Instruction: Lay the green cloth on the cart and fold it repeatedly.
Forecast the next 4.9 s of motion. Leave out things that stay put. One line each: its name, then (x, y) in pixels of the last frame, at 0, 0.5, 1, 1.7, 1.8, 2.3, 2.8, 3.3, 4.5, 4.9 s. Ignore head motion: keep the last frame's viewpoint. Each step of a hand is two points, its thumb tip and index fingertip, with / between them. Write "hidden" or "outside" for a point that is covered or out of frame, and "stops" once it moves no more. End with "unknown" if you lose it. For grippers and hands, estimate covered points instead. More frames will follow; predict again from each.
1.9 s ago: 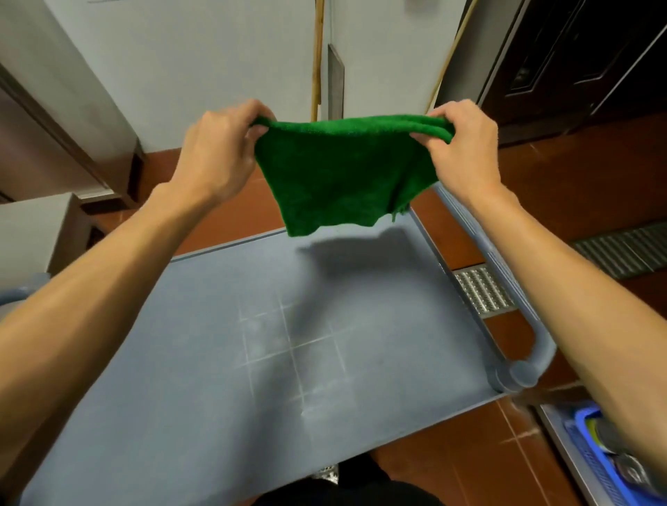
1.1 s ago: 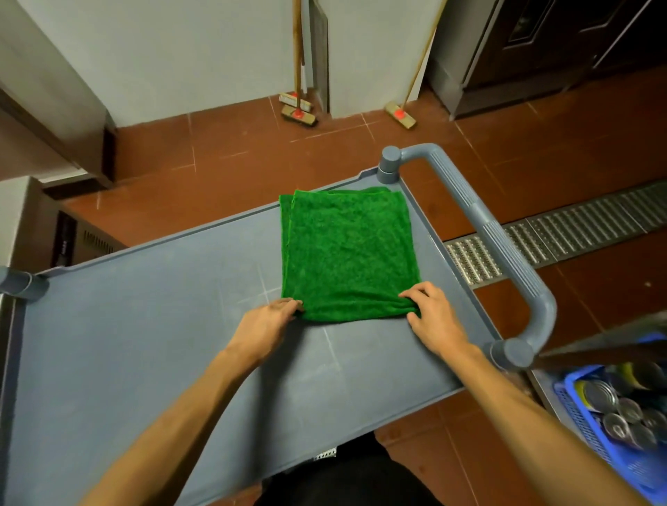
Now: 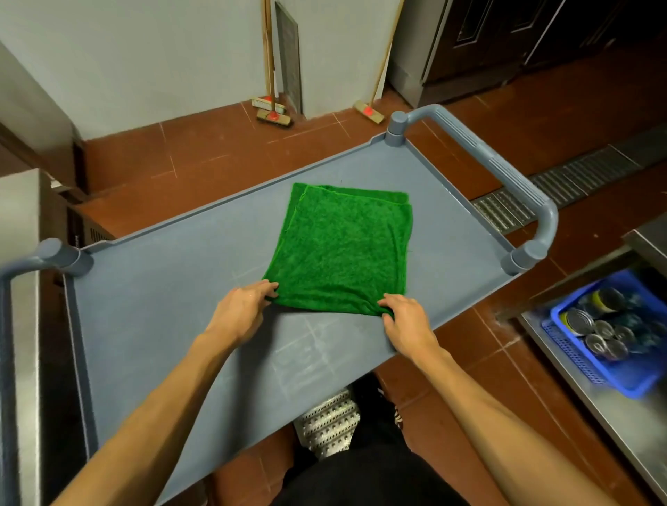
green cloth: (341, 250) (302, 284) (261, 315) (182, 383) (175, 391) (86, 474) (45, 451) (167, 396) (164, 295) (178, 329)
left hand: (260, 305)/(274, 291) (201, 336)/(220, 324) (159, 380)/(175, 365) (33, 486)/(48, 474) (18, 500)/(39, 481) outside outside (137, 464)/(129, 405) (134, 311)/(131, 296) (144, 345)/(142, 328)
right hand: (386, 313)/(380, 301) (344, 348)/(335, 333) (299, 375)/(296, 360) (223, 412)/(225, 402) (214, 420)/(215, 409) (160, 448)/(155, 448) (123, 322)/(111, 322) (210, 418)/(199, 370) (210, 293)/(178, 271) (225, 332)/(195, 313)

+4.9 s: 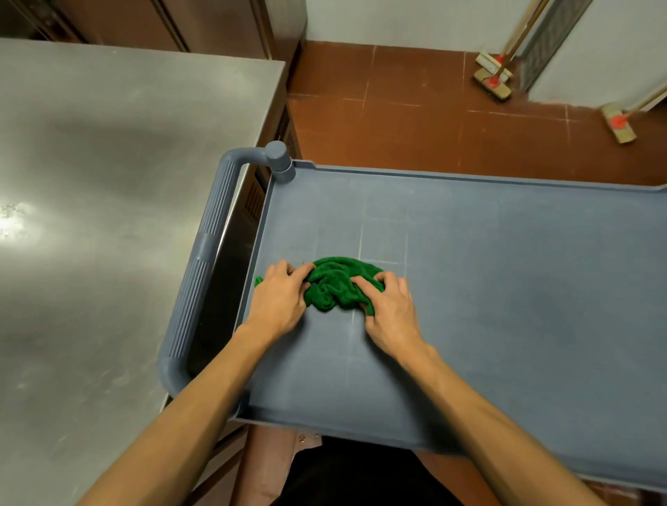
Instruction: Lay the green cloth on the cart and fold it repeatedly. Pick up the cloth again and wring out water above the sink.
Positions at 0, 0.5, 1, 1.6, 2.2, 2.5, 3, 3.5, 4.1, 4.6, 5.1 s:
green cloth: (337, 283) (332, 365) (346, 402) (405, 416) (497, 427) (558, 436) (664, 452) outside outside outside outside
left hand: (307, 282)/(310, 263) (295, 367)/(301, 341) (314, 407)/(318, 383) (396, 427)/(374, 392) (491, 435)/(457, 403) (549, 443)/(511, 410) (664, 465)/(613, 422) outside outside outside/(631, 502) outside
right hand: (372, 312)/(356, 278) (373, 394)/(350, 359) (379, 436)/(367, 404) (441, 454)/(427, 420) (541, 467)/(522, 432) (604, 480)/(585, 443) outside outside outside outside outside

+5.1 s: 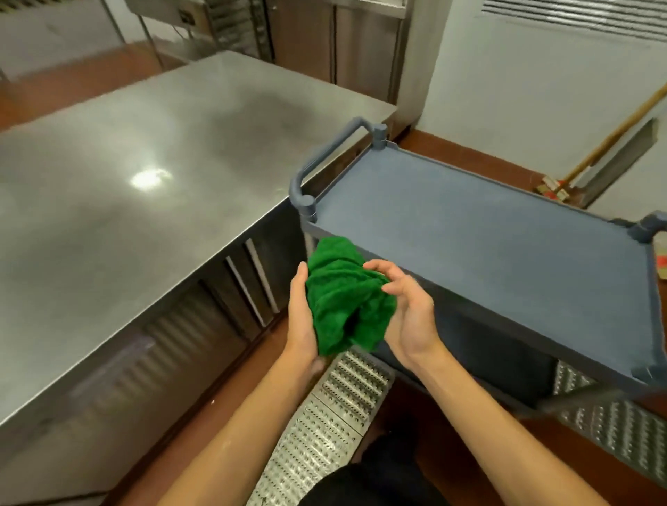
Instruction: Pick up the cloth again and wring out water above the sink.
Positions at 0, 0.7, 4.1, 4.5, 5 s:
green cloth: (346, 294) outside outside outside outside
left hand: (306, 264)/(351, 270) outside outside outside outside
right hand: (380, 287)/(362, 269) outside outside outside outside

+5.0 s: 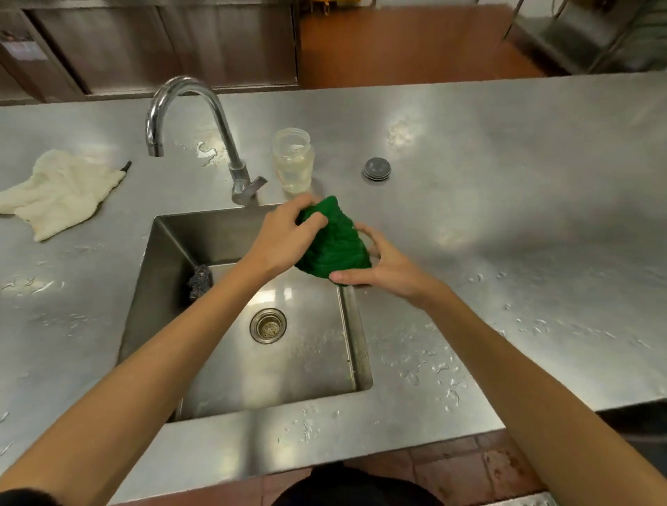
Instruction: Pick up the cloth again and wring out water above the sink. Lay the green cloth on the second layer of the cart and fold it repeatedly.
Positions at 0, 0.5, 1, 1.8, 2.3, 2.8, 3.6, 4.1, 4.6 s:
green cloth: (333, 242) (556, 317) outside outside outside outside outside outside outside
left hand: (324, 214)/(331, 213) (562, 291)/(564, 272) outside outside outside outside unknown
right hand: (334, 278)/(348, 231) (581, 339)/(581, 324) outside outside outside outside outside outside unknown

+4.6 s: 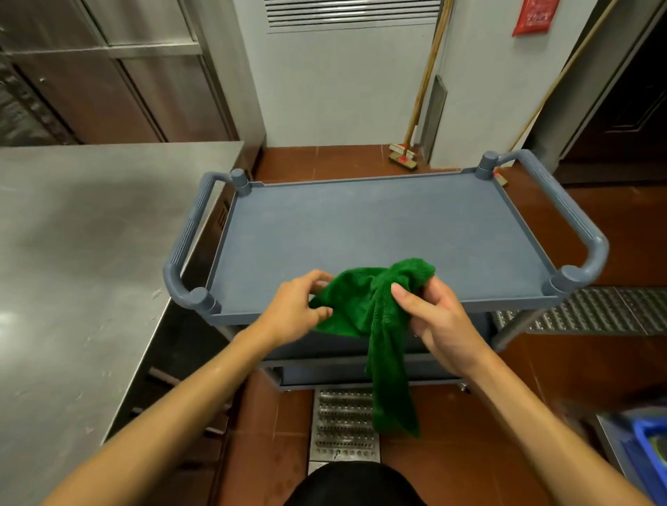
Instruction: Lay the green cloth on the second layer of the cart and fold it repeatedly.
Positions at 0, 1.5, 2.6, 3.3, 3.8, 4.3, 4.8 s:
green cloth: (379, 313) (390, 353) (339, 365) (321, 320) (299, 252) (306, 281) (305, 290)
left hand: (330, 311)/(335, 282) (333, 341)/(337, 320) (309, 347)/(308, 342) (288, 290)/(295, 295) (275, 247)/(272, 245) (285, 294)/(284, 283) (272, 304)/(278, 301)
right hand: (393, 289)/(383, 280) (434, 324)/(445, 304) (371, 339)/(367, 336) (344, 273)/(337, 273) (326, 241)/(324, 236) (332, 294)/(331, 287) (336, 301)/(334, 295)

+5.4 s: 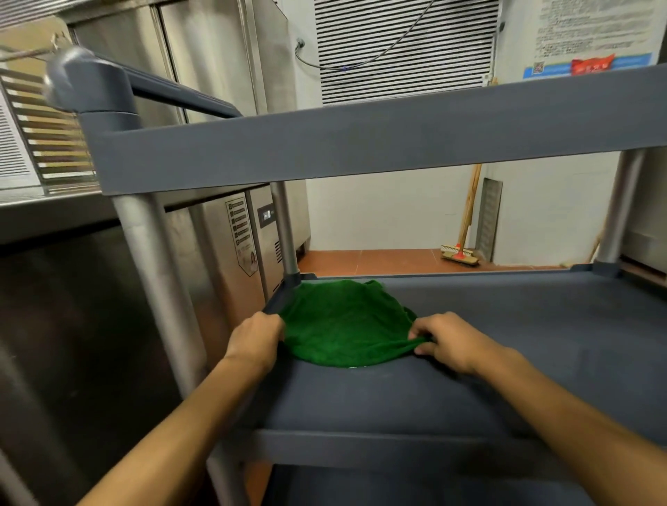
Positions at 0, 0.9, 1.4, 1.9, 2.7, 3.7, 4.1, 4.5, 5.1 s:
green cloth: (344, 324) (346, 348) (344, 361) (341, 382) (346, 425) (382, 477) (382, 364) (376, 414) (368, 402)
left hand: (264, 338)/(279, 332) (245, 399)/(260, 389) (214, 432)/(247, 405) (195, 463)/(229, 431) (198, 500)/(232, 461) (181, 431)/(210, 393) (249, 316)/(254, 302) (276, 423)/(290, 405) (296, 377)/(292, 376)
right hand: (416, 351)/(409, 341) (433, 369)/(424, 369) (442, 373)/(433, 376) (457, 405)/(439, 400) (474, 445)/(454, 434) (564, 400)/(538, 404) (481, 263)/(470, 275) (451, 380)/(443, 382) (457, 433)/(438, 394)

